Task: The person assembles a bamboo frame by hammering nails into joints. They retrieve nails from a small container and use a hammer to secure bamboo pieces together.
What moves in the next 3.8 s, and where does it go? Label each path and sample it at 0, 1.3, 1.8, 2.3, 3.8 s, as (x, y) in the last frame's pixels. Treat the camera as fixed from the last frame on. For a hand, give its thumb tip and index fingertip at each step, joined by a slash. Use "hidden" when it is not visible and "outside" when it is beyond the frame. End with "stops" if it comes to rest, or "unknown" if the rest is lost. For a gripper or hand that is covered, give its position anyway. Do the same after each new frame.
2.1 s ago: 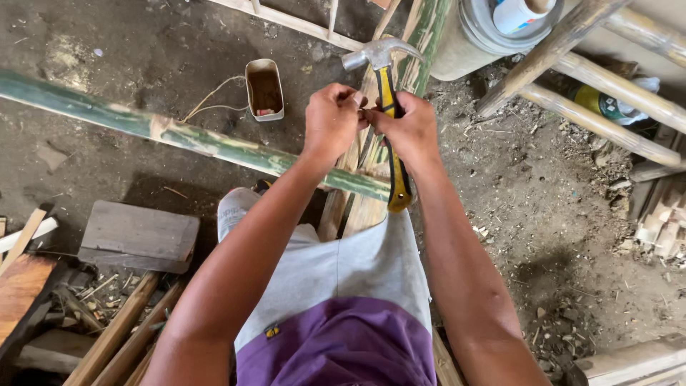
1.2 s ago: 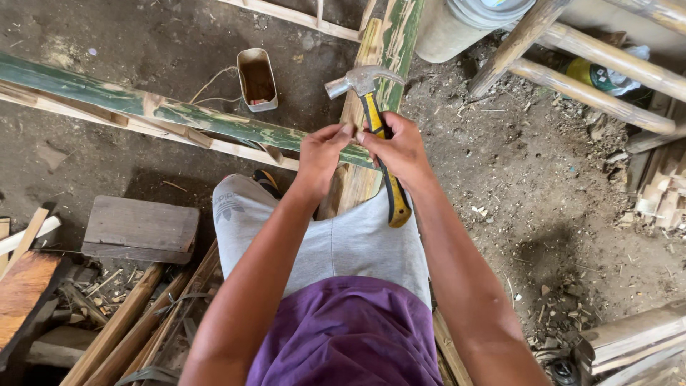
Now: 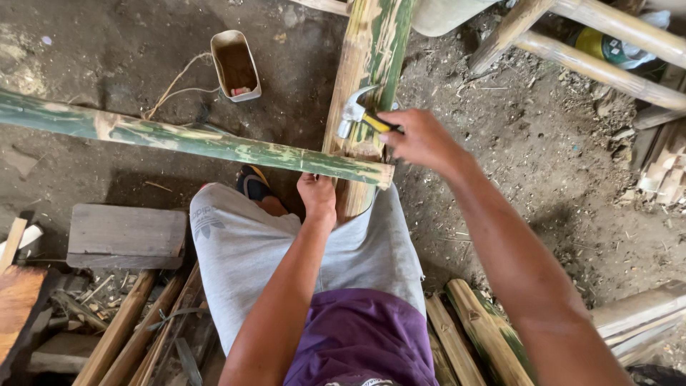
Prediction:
yellow and black claw hammer: (379, 125) (355, 156) (401, 161) (414, 181) (393, 205)
small metal nail: (316, 177) (315, 184) (319, 183) (340, 157) hidden
left hand: (329, 166)/(329, 163) (327, 171)/(327, 164) (319, 189)/(314, 185) (346, 159)/(343, 155) (336, 192)/(339, 164)
right hand: (382, 142)/(372, 120) (358, 168)/(346, 153) (396, 173)/(386, 143) (423, 206)/(409, 188) (397, 231)/(407, 236)

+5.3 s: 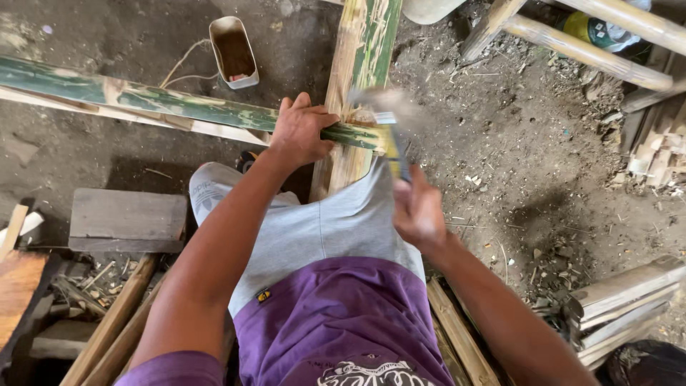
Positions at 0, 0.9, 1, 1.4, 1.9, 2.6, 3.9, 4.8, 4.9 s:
yellow and black claw hammer: (396, 153) (388, 148) (409, 148) (383, 156) (386, 149) (387, 126) (398, 141) (376, 168) (385, 157)
left hand: (330, 148)/(333, 127) (329, 150)/(327, 119) (328, 149)/(327, 112) (327, 143)/(329, 98) (326, 141)/(333, 93) (353, 140)/(359, 115) (337, 124)/(338, 118) (338, 135)/(345, 132) (336, 127)/(343, 126)
right hand: (402, 179)/(402, 174) (394, 172)/(401, 178) (407, 175)/(406, 178) (388, 183)/(396, 184) (392, 178)/(396, 184) (366, 163)/(361, 164) (406, 171)/(396, 169) (388, 193)/(397, 190) (392, 192)/(401, 189)

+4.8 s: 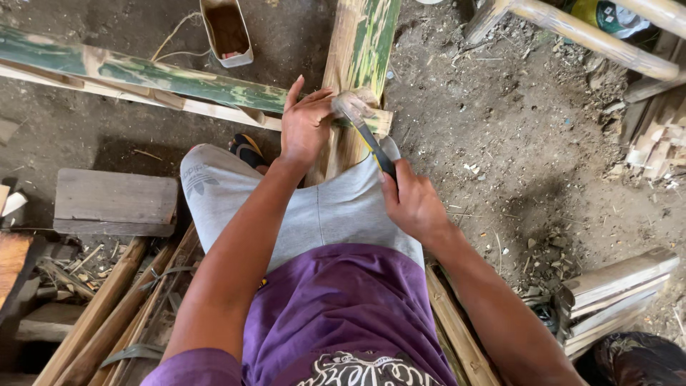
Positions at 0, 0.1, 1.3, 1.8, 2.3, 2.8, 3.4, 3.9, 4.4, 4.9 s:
yellow and black claw hammer: (374, 148) (384, 136) (400, 148) (400, 122) (375, 123) (346, 51) outside (254, 11) outside outside
left hand: (335, 113)/(342, 109) (333, 104)/(341, 103) (331, 128)/(326, 109) (327, 123)/(323, 84) (328, 130)/(323, 76) (321, 115)/(323, 101) (232, 30)/(234, 31) (238, 32)/(238, 34) outside (275, 111)/(282, 108)
right hand: (387, 174)/(396, 172) (391, 173)/(400, 171) (402, 169)/(408, 150) (406, 154)/(405, 155) (387, 148)/(397, 151) (359, 80)/(363, 102) outside/(245, 17) (253, 11)/(251, 27) outside outside/(332, 1)

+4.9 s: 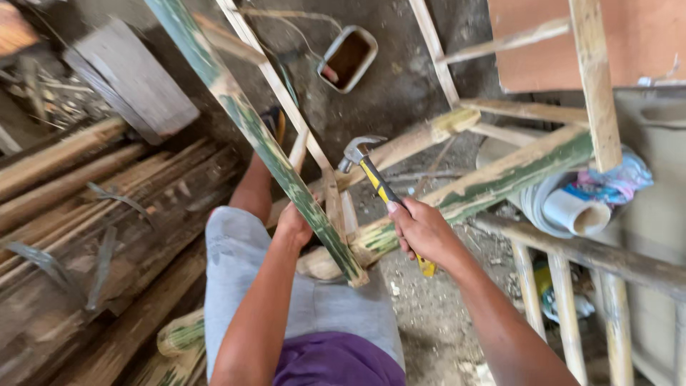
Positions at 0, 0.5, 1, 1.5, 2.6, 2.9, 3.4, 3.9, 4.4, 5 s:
yellow and black claw hammer: (386, 195) (380, 227) (381, 221) (379, 226) (375, 218) (390, 190) (384, 217) (376, 215) (391, 186) (388, 187)
short pale bamboo slat: (333, 204) (333, 204) (333, 204) (333, 204) (333, 204) (334, 200) (335, 201) (335, 203) (338, 191) (341, 186)
left hand: (309, 191)/(315, 193) (341, 225)/(344, 226) (343, 224)/(344, 226) (342, 229)/(344, 227) (331, 218)/(331, 198) (331, 220)/(329, 204) (331, 211)/(340, 216) (333, 213)/(338, 217) (339, 210)/(340, 214) (352, 208)/(340, 224)
right hand: (392, 206)/(395, 224) (386, 237)/(397, 253) (385, 234)/(394, 254) (386, 237)/(396, 252) (383, 228)/(391, 247) (402, 213)/(397, 224) (388, 226)/(392, 244) (382, 230)/(387, 248) (399, 201)/(406, 221) (388, 198)/(391, 215)

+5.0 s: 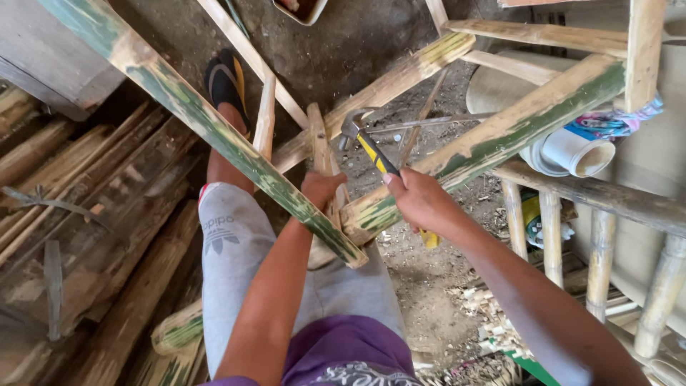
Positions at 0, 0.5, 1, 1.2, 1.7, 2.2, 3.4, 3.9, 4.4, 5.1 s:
yellow and black claw hammer: (385, 166) (377, 182) (356, 170) (342, 159) (355, 156) (404, 160) (370, 227) (364, 192) (364, 118) (331, 33)
small white nail container with string: (300, 9) (300, 9) (300, 9) (300, 9) (300, 9) (300, 9) (300, 9) (300, 9) (300, 9) outside
short pale bamboo slat: (324, 159) (323, 171) (323, 170) (320, 173) (320, 174) (319, 173) (319, 171) (325, 185) (315, 178) (315, 178)
left hand: (340, 181)/(328, 198) (339, 187)/(330, 197) (340, 190)/(324, 197) (334, 190)/(320, 197) (335, 185)/(326, 193) (334, 187)/(324, 193) (334, 188)/(325, 192) (330, 193)/(327, 195) (245, 101)/(242, 90) (290, 0)/(298, 19)
right hand: (386, 182)/(391, 200) (380, 194)/(386, 206) (346, 167)/(348, 170) (342, 165)/(345, 167) (363, 169)/(369, 181) (409, 189)/(407, 203) (387, 235)/(395, 237) (380, 210)/(389, 219) (366, 131)/(368, 148) (330, 28)/(323, 39)

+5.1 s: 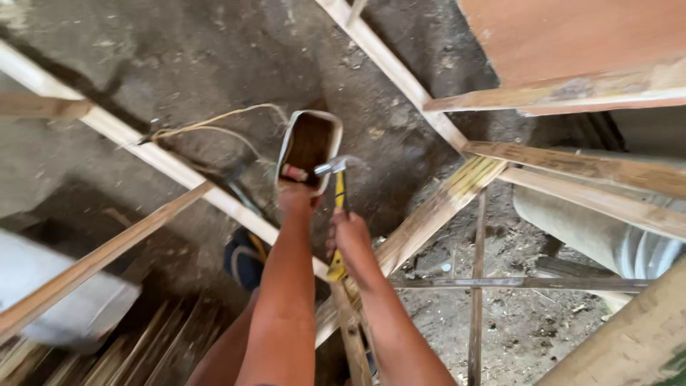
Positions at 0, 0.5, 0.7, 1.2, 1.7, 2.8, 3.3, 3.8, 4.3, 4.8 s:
yellow and black claw hammer: (340, 209) outside hidden hidden hidden hidden hidden hidden hidden hidden
small white nail container with string: (309, 153) outside hidden hidden hidden hidden hidden hidden hidden hidden
left hand: (293, 171)/(305, 183) (215, 356)/(252, 361) unknown
right hand: (337, 205)/(332, 218) outside unknown

